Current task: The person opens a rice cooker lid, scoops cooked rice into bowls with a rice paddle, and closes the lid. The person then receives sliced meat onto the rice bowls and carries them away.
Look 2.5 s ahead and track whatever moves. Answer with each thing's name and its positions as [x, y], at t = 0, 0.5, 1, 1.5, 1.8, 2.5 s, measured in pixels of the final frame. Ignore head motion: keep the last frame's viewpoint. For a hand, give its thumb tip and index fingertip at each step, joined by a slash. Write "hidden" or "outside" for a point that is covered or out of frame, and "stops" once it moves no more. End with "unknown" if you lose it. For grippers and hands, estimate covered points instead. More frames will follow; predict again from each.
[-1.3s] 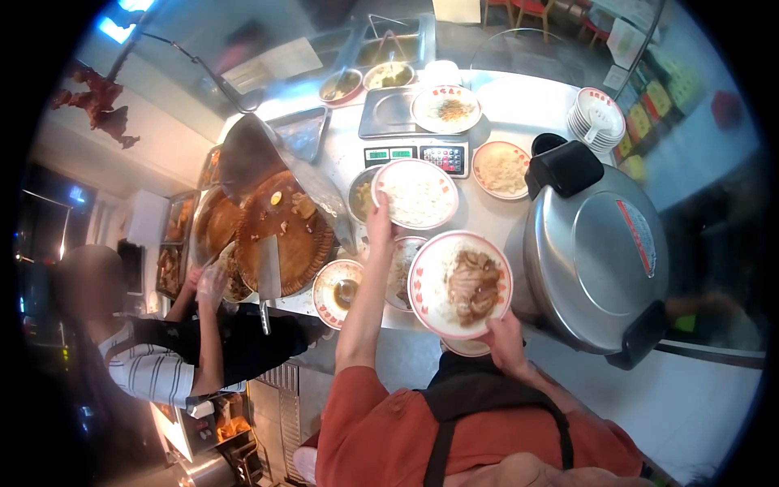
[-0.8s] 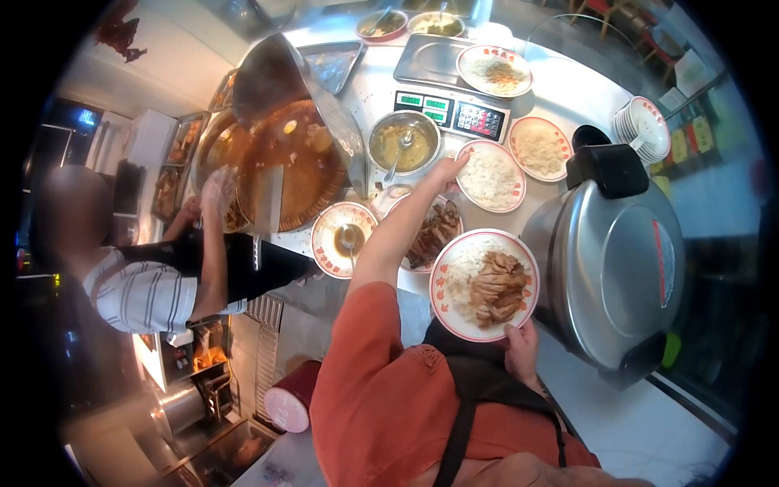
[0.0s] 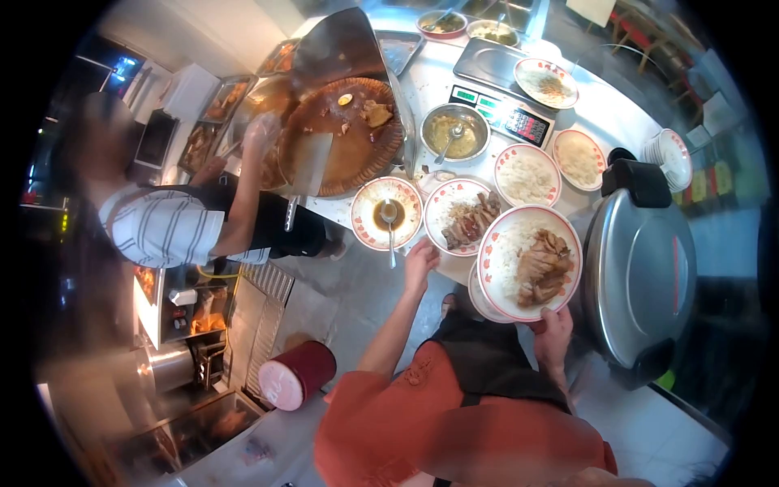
plate of rice with sauced sliced meat: [529, 263] [522, 305] [547, 330] [575, 368] [555, 416] [515, 443]
plate of rice with chopped roast meat: [463, 217] [467, 216] [460, 246] [496, 327] [527, 356] [543, 416]
left hand: [426, 247]/[427, 237] [439, 240]/[442, 225] [426, 271]/[425, 241] [437, 326]/[451, 291] [467, 334]/[493, 308] [521, 382]/[536, 375]
right hand: [545, 309]/[545, 292] [535, 353]/[538, 334] [547, 380]/[556, 361] [559, 409]/[571, 394] [525, 446]/[538, 438] [490, 450]/[497, 448]

